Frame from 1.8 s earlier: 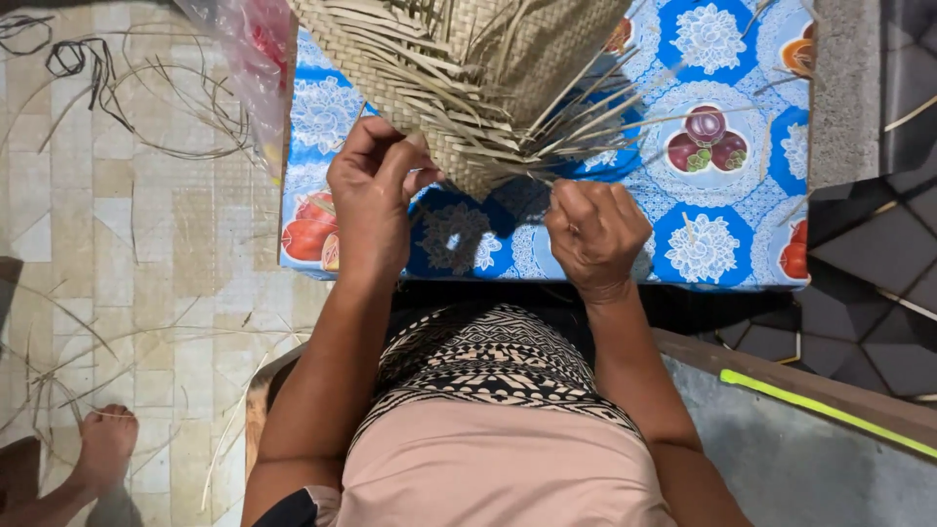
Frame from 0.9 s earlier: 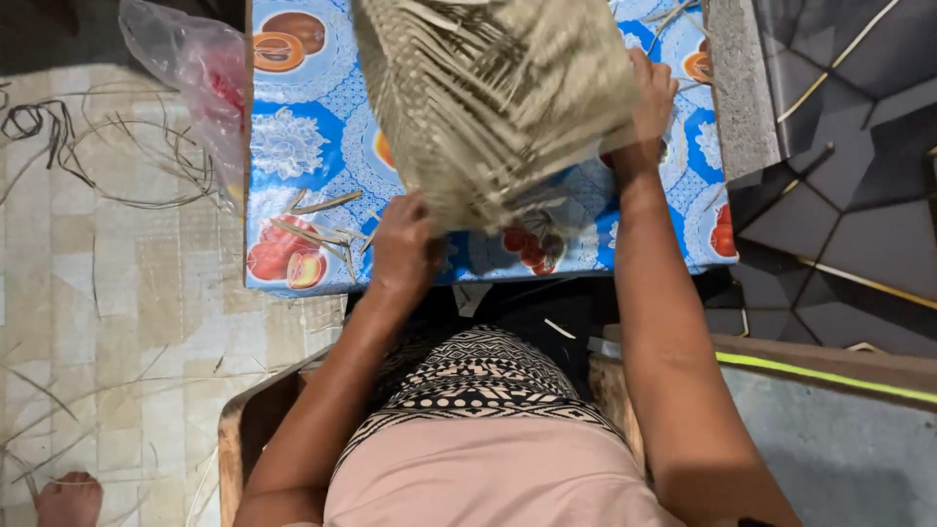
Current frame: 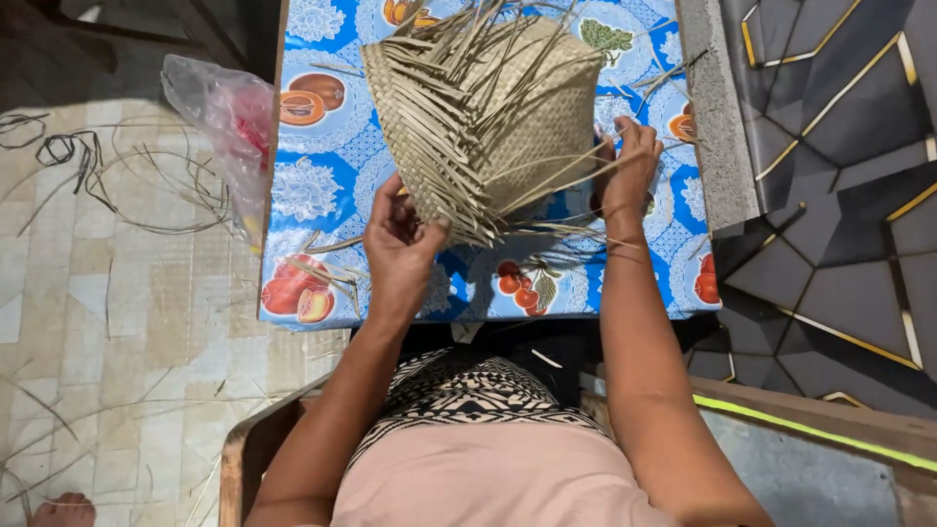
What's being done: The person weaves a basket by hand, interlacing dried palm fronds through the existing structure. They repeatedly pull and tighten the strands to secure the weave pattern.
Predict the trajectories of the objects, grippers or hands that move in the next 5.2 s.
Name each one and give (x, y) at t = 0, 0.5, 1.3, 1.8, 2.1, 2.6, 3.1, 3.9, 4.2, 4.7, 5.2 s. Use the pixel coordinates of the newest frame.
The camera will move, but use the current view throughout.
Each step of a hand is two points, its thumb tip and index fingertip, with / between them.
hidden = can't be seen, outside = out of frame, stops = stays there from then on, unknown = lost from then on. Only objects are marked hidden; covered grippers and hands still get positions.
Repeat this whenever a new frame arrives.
woven palm frond basket: (483, 123) (460, 125) (488, 136) (510, 150) (504, 142) (457, 128) (476, 120) (501, 89) (506, 84) (495, 81) (485, 89)
left hand: (439, 228)/(407, 174) (403, 189)/(389, 179) (398, 168)/(397, 165) (436, 204)/(429, 185) (423, 178)/(396, 174) (420, 175)/(410, 166) (370, 113)/(377, 117) (464, 212)/(420, 150) (460, 162)/(433, 135) (441, 110)/(459, 133) (439, 117)/(469, 170)
right hand: (609, 134)/(615, 122) (609, 140)/(618, 122) (602, 137)/(615, 126) (736, 156)/(733, 144) (459, 323)/(454, 306) (463, 244)/(431, 235) (487, 252)/(485, 256) (466, 199)/(441, 203) (467, 226)/(462, 219) (485, 144)/(502, 121) (480, 181)/(487, 155)

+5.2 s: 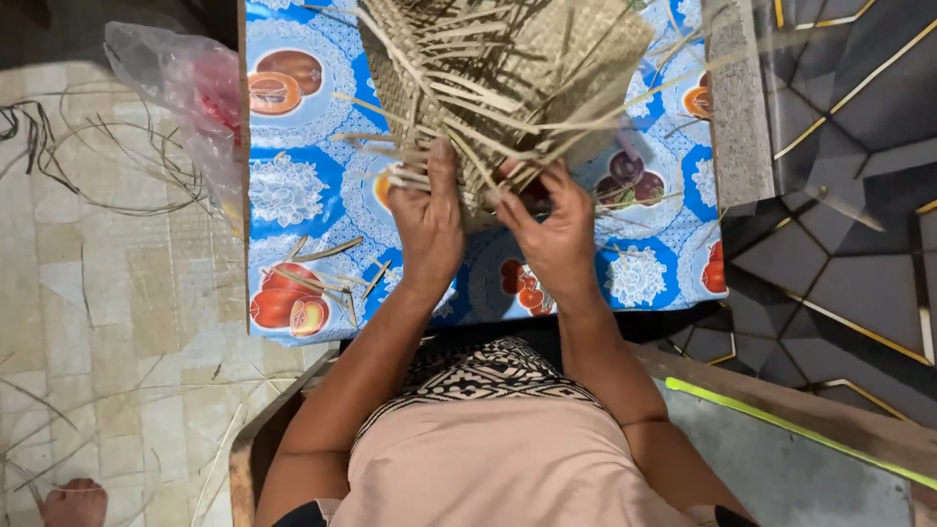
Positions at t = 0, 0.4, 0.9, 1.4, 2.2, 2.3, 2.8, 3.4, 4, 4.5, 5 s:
woven palm frond basket: (498, 88) (490, 84) (475, 87) (472, 96) (476, 94) (477, 96) (472, 95) (473, 96) (482, 103) (486, 102) (492, 104)
left hand: (446, 130)/(480, 185) (437, 155)/(463, 197) (447, 150)/(473, 154) (421, 145)/(428, 184) (426, 157)/(448, 217) (434, 155)/(458, 218) (422, 172)/(442, 164) (427, 172)/(443, 174) (440, 176)/(455, 174) (454, 178)/(467, 179) (448, 181)/(469, 198)
right hand: (491, 190)/(498, 161) (471, 191)/(486, 183) (472, 206)/(480, 183) (474, 190)/(481, 162) (458, 195)/(463, 178) (462, 201)/(466, 188) (456, 190)/(451, 176) (467, 182)/(477, 156) (485, 172)/(486, 161) (474, 191)/(485, 164) (497, 165)/(503, 151)

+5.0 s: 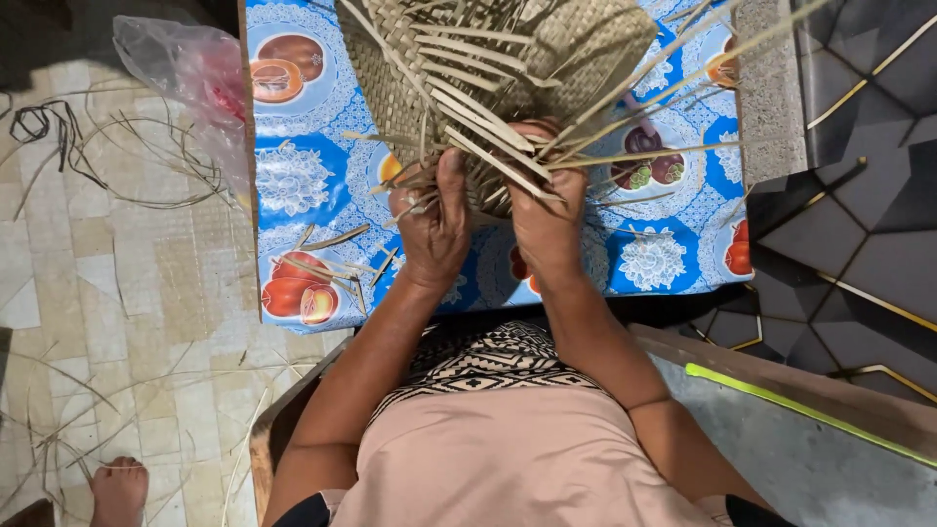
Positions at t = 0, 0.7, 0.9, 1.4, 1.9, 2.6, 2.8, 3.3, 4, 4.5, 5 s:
left hand: (449, 164)/(472, 181) (440, 145)/(474, 175) (439, 156)/(465, 185) (436, 157)/(461, 193) (441, 156)/(468, 177) (443, 159)/(465, 188) (448, 162)/(461, 167) (458, 176)/(462, 169) (428, 124)/(460, 150) (437, 133)/(469, 155) (447, 137)/(476, 162)
right hand: (497, 145)/(503, 130) (481, 190)/(483, 177) (478, 180)/(475, 169) (493, 158)/(489, 148) (481, 176)/(483, 162) (485, 165)/(484, 150) (471, 189)/(471, 170) (478, 160)/(482, 153) (470, 165)/(475, 144) (491, 154)/(494, 140) (506, 147)/(511, 136)

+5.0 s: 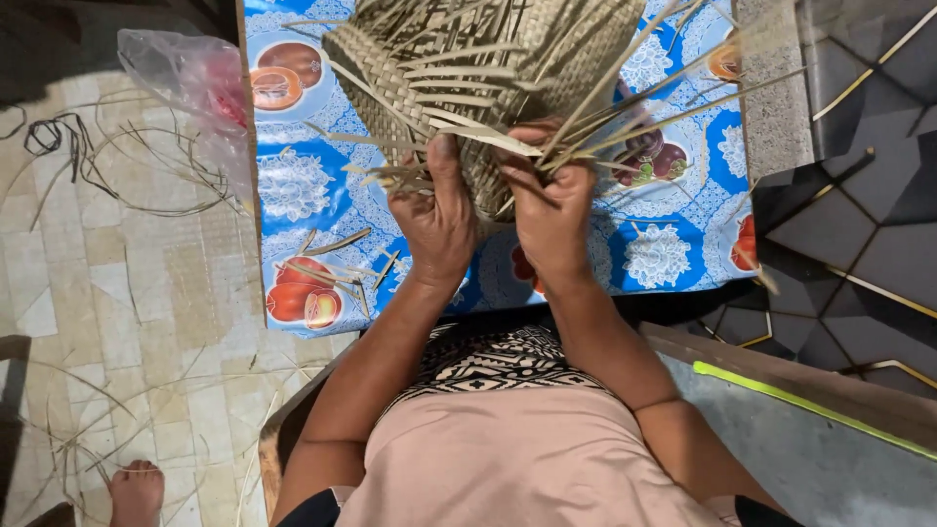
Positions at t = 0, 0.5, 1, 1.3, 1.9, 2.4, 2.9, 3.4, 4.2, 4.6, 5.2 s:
left hand: (441, 141)/(472, 165) (452, 141)/(474, 138) (456, 145)/(467, 134) (464, 148)/(472, 137) (470, 153)/(475, 141) (474, 159)/(480, 148) (476, 164)/(480, 153) (472, 167)/(482, 164) (414, 114)/(453, 154) (432, 143)/(448, 137) (452, 143)/(454, 126)
right hand: (501, 149)/(505, 138) (487, 156)/(490, 146) (491, 150)/(495, 147) (501, 141)/(505, 127) (497, 143)/(506, 130) (496, 143)/(502, 133) (481, 177)/(496, 142) (481, 174)/(487, 149) (485, 153)/(496, 208) (471, 168)/(479, 146) (484, 161)/(488, 147)

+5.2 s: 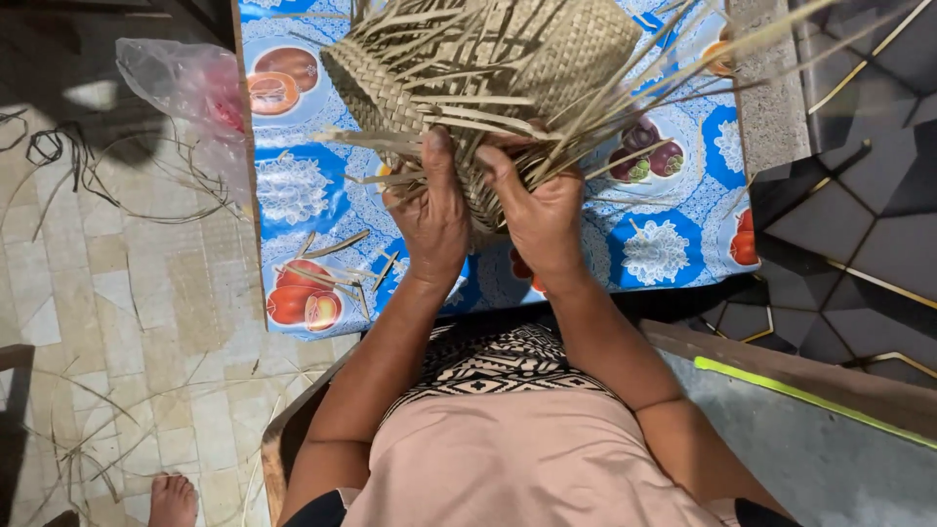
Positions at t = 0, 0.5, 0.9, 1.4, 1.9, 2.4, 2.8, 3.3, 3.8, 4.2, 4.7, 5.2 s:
woven palm frond basket: (477, 85) (478, 82) (480, 81) (481, 81) (482, 81) (484, 83) (486, 87) (487, 88) (485, 86) (437, 88) (430, 97) (432, 102)
left hand: (447, 143)/(449, 127) (455, 153)/(448, 130) (460, 163)/(447, 140) (464, 175)/(447, 153) (471, 174)/(451, 150) (464, 176)/(459, 149) (460, 173)/(458, 157) (461, 169)/(481, 170) (413, 113)/(444, 110) (416, 135)/(435, 130) (409, 152)/(435, 152) (418, 147)/(446, 145)
right hand: (479, 161)/(483, 147) (486, 142)/(485, 163) (493, 167)/(497, 146) (479, 168)/(484, 157) (510, 179)/(508, 191) (511, 146)/(504, 138) (485, 143)/(495, 156) (497, 163)/(507, 136) (489, 152)/(479, 150) (487, 162)/(481, 145) (479, 168)/(482, 143) (471, 162)/(481, 135)

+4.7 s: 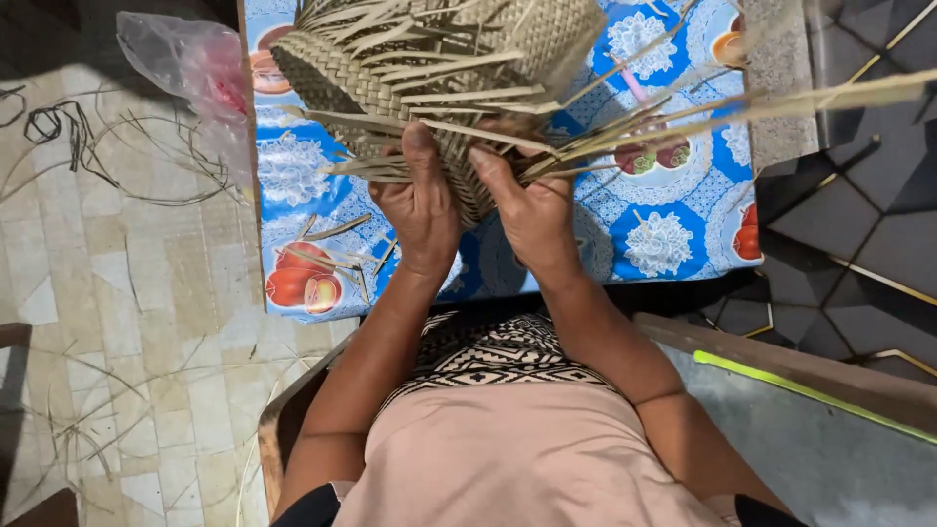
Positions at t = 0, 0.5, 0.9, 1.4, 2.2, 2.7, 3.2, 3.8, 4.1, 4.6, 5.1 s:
woven palm frond basket: (439, 76) (441, 81) (446, 77) (448, 68) (453, 69) (450, 70) (454, 70) (456, 71) (462, 60) (474, 61) (466, 70)
left hand: (416, 131)/(442, 133) (426, 127)/(453, 126) (424, 149)/(447, 150) (432, 142)/(449, 132) (444, 143)/(454, 121) (439, 148)/(469, 163) (455, 133)/(483, 179) (466, 141)/(487, 172) (461, 147)/(483, 168) (426, 90)/(416, 101) (415, 107)/(433, 90)
right hand: (486, 151)/(491, 125) (478, 144)/(490, 117) (476, 168)/(478, 143) (497, 128)/(495, 113) (478, 151)/(483, 124) (497, 134)/(498, 105) (508, 130)/(510, 114) (505, 116)/(513, 91) (488, 122)/(492, 97) (480, 125)/(477, 114) (477, 124)/(472, 119)

